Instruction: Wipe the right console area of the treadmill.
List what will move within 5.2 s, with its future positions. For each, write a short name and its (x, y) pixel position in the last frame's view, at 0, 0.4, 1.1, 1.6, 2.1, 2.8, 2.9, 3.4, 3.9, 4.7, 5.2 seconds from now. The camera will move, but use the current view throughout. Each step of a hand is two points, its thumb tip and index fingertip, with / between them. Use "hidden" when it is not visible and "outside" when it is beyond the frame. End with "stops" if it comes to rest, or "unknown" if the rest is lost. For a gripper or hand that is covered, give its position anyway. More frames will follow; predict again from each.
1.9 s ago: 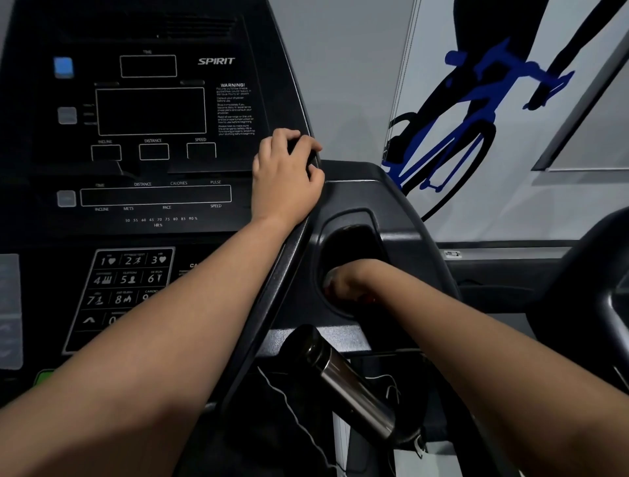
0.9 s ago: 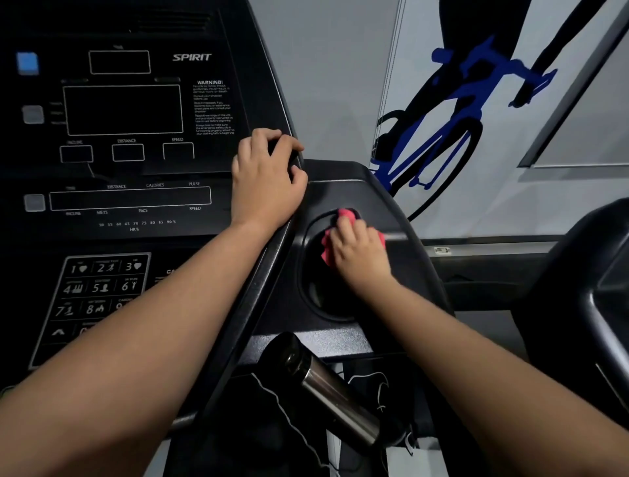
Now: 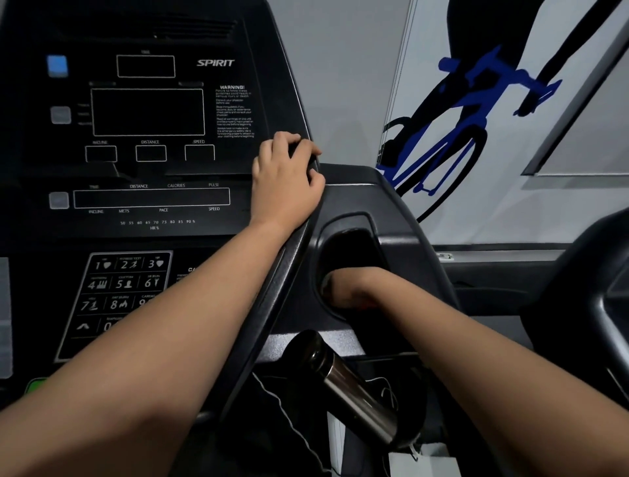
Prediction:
pink cleaning cloth: (332, 279) (370, 260) (339, 257) (320, 281) hidden hidden hidden (334, 297) (394, 240) (368, 319) (450, 284)
right hand: (338, 296)/(335, 305) (339, 265)/(339, 264) (342, 220)/(329, 245) (310, 269)/(315, 266) (329, 279)/(328, 280) (337, 290)/(340, 283) (334, 288)/(336, 285) (334, 304)/(335, 300) (391, 250)/(392, 240) (367, 347)/(358, 316) (439, 297)/(455, 280)

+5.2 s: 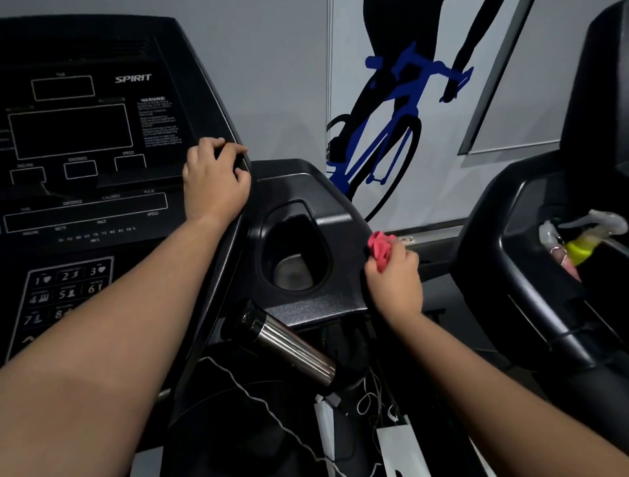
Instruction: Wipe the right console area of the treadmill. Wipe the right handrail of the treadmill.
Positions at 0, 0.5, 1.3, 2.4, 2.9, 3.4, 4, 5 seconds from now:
pink cleaning cloth: (380, 248) (346, 264) (281, 273) (302, 292) (372, 245) (288, 284) (310, 205) (315, 237)
left hand: (236, 167)/(240, 148) (236, 168)/(241, 146) (232, 165)/(240, 147) (231, 168)/(240, 147) (232, 168)/(240, 148) (233, 170)/(241, 148) (232, 166)/(239, 147) (293, 184)/(298, 196)
right hand: (372, 261)/(385, 244) (340, 281)/(338, 256) (274, 278)/(273, 269) (302, 317)/(291, 300) (363, 260)/(359, 239) (287, 300)/(280, 285) (309, 232)/(301, 199) (321, 221)/(327, 226)

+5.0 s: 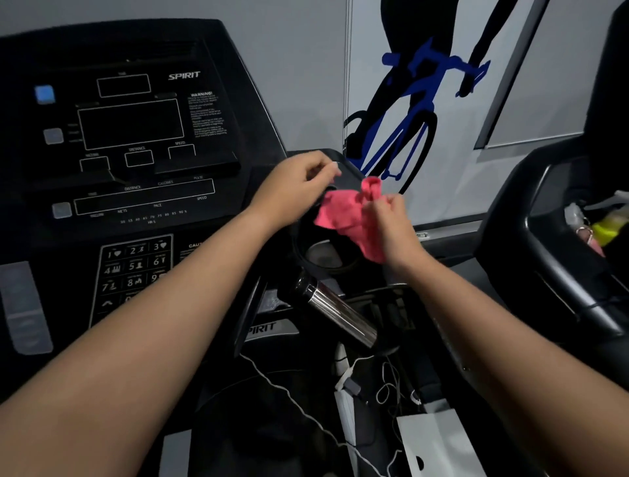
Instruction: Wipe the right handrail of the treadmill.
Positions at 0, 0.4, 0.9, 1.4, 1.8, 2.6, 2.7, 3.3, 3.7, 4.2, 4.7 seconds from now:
pink cleaning cloth: (354, 216) (321, 195) (313, 208) (323, 207) (345, 210) (305, 320) (280, 305) (275, 332) (271, 323) (296, 329) (286, 311)
left hand: (335, 166)/(338, 178) (323, 171)/(322, 174) (297, 148)/(296, 159) (324, 144)/(326, 146) (306, 117)/(311, 116) (280, 256)/(301, 260) (272, 276)/(291, 279) (237, 233)/(258, 234) (242, 242)/(256, 242) stops
right hand: (360, 201)/(364, 207) (326, 186)/(336, 173) (327, 217)/(338, 229) (331, 235)/(331, 216) (351, 195)/(354, 207) (274, 274)/(270, 266) (254, 290)/(263, 257) (259, 262)/(277, 280) (271, 263)/(292, 263) (290, 281)/(308, 270) (277, 293)/(288, 268)

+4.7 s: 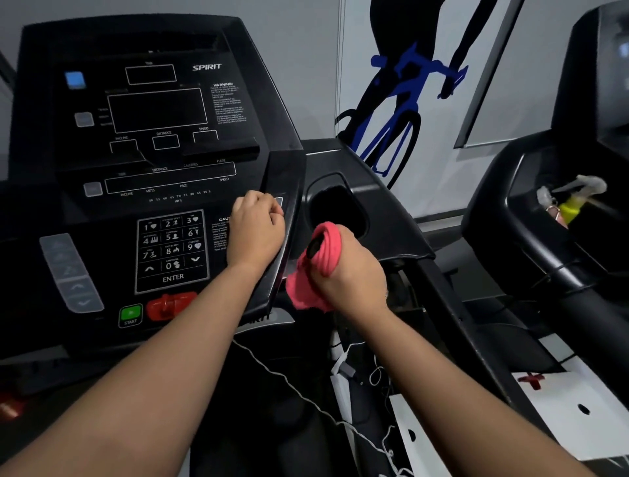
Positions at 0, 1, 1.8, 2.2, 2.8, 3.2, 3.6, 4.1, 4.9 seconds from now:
pink cleaning cloth: (314, 270) (346, 289) (343, 288) (340, 280) (332, 281) (362, 300) (337, 284) (353, 297) (340, 282)
left hand: (268, 214)/(277, 217) (274, 225)/(277, 211) (274, 227)/(277, 212) (275, 228)/(278, 213) (273, 230)/(275, 214) (275, 228)/(277, 212) (274, 230)/(276, 216) (276, 227)/(278, 210) (283, 228)/(277, 212)
right hand: (307, 254)/(315, 234) (325, 280)/(333, 265) (325, 275)/(335, 251) (336, 295)/(344, 266) (324, 280)/(333, 259) (350, 301)/(354, 277) (312, 270)/(316, 251) (347, 297)/(355, 270) (335, 290)/(346, 257)

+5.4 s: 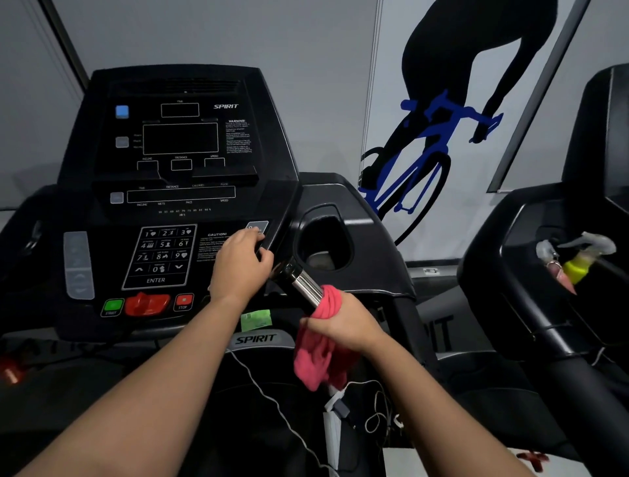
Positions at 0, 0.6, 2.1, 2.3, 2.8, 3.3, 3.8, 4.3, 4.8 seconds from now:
pink cleaning cloth: (320, 342) (280, 283) (334, 358) (333, 358) (344, 347) (345, 345) (341, 347) (351, 342) (328, 354)
left hand: (261, 247)/(261, 235) (253, 248)/(260, 236) (313, 250)/(301, 271) (311, 250)/(300, 271) stops
right hand: (298, 322)/(312, 306) (271, 296)/(277, 256) (364, 311)/(344, 326) (371, 321)/(369, 317) (363, 320)/(351, 319) (360, 320)/(346, 319) (366, 314)/(356, 318) (362, 322)/(354, 316) (348, 314)/(343, 312)

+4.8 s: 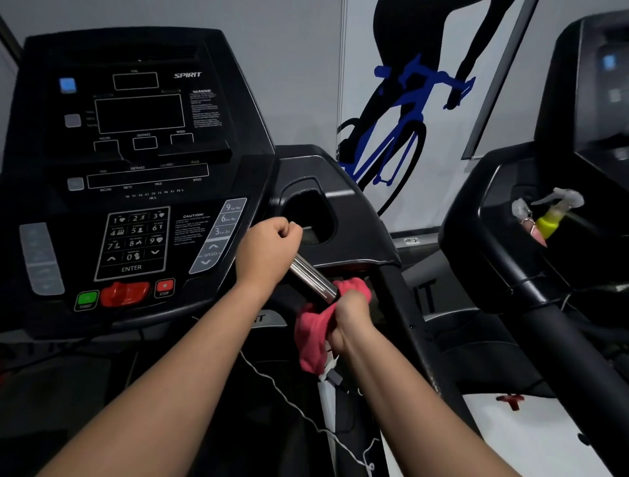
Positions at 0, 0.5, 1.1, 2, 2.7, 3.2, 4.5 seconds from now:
pink cleaning cloth: (319, 327) (342, 332) (311, 322) (343, 336) (362, 278) (327, 268) (399, 259)
left hand: (292, 223)/(280, 246) (292, 223)/(279, 247) (292, 222)/(278, 247) (292, 221)/(283, 246) (293, 221)/(283, 246) (286, 220)/(278, 241) (411, 222)/(422, 218)
right hand: (336, 286)/(331, 284) (345, 288)/(343, 284) (341, 285)/(321, 289) (363, 303)/(351, 301) (336, 283)/(338, 296) (305, 285)/(313, 293) (396, 242)/(403, 218)

